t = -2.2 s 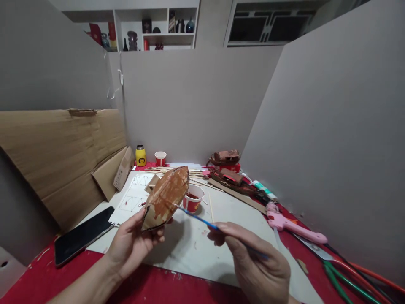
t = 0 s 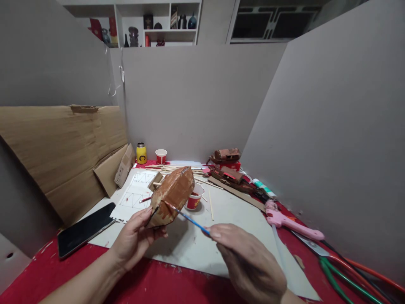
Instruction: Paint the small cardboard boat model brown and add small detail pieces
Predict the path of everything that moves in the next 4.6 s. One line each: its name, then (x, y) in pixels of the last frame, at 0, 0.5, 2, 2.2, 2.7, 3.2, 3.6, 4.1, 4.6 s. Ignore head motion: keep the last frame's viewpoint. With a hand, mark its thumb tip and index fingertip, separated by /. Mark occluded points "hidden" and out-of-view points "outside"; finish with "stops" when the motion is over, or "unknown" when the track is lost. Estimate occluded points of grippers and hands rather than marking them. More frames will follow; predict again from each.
brown cardboard boat model: (171, 197) (171, 197) (164, 191) (167, 192) (168, 194) (167, 194) (166, 193) (164, 190) (162, 187)
blue paintbrush: (204, 230) (202, 230) (220, 226) (214, 214) (208, 218) (207, 219) (228, 201) (228, 204) (220, 219)
left hand: (155, 210)/(162, 210) (154, 209)/(161, 210) (145, 201)/(159, 202) (147, 202)/(160, 203) (150, 203)/(163, 205) (149, 204)/(161, 206) (150, 203)/(160, 204) (146, 200)/(156, 202) (145, 200)/(155, 201)
right hand: (219, 240)/(211, 233) (219, 244)/(210, 236) (233, 243)/(226, 232) (224, 231)/(220, 221) (220, 236)/(213, 225) (218, 237)/(210, 226) (235, 216)/(234, 206) (237, 220)/(237, 209) (235, 242)/(227, 229)

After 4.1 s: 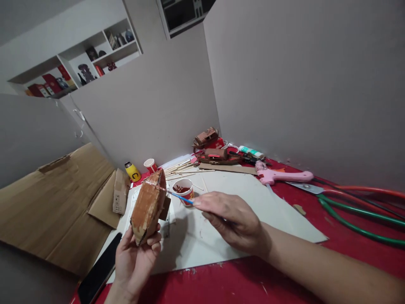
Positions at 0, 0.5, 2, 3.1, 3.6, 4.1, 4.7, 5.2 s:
brown cardboard boat model: (150, 207) (148, 206) (176, 214) (193, 206) (199, 199) (201, 197) (182, 197) (157, 193)
blue paintbrush: (189, 202) (185, 219) hidden hidden hidden hidden (222, 205) (194, 194)
left hand: (137, 225)/(146, 222) (136, 225)/(144, 222) (173, 265)/(176, 258) (177, 236)/(195, 246) (176, 231)/(188, 230) (203, 255)/(183, 229) (185, 243)/(180, 228) (160, 236)/(163, 226)
right hand: (205, 211)/(192, 205) (205, 234)/(188, 228) (245, 270)/(192, 195) (235, 232)/(203, 198) (234, 222)/(213, 191) (228, 217)/(214, 185) (204, 220)/(196, 184) (185, 202)/(178, 178)

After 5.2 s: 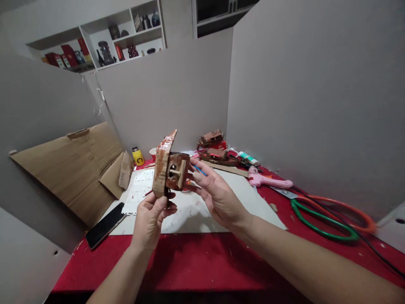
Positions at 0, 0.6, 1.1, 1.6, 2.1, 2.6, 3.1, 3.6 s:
brown cardboard boat model: (168, 167) (148, 161) (153, 161) (157, 167) (159, 169) (160, 170) (161, 172) (165, 175)
blue paintbrush: (199, 170) (199, 159) (188, 166) (186, 166) (188, 167) (197, 159) (206, 147) (187, 150)
left hand: (167, 195)/(168, 192) (144, 183)/(147, 184) (149, 176)/(154, 179) (152, 181)/(156, 185) (155, 183)/(159, 186) (156, 184)/(159, 187) (157, 185)/(161, 189) (160, 187)/(164, 191)
right hand: (192, 171)/(188, 158) (201, 152)/(195, 158) (187, 159)/(190, 165) (185, 162)/(187, 168) (187, 163)/(189, 168) (199, 151)/(202, 157) (211, 139)/(215, 143) (192, 142)/(194, 146)

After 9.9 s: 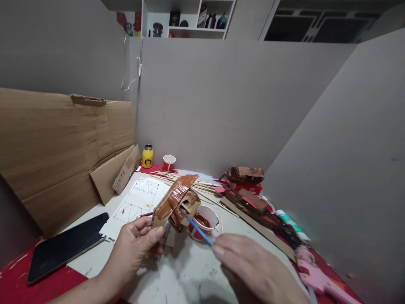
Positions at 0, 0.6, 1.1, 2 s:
blue paintbrush: (209, 241) (247, 220) (258, 198) (279, 202)
right hand: (231, 265)/(209, 253) (271, 244)/(260, 236) (270, 217)/(266, 208) (287, 215)/(292, 208)

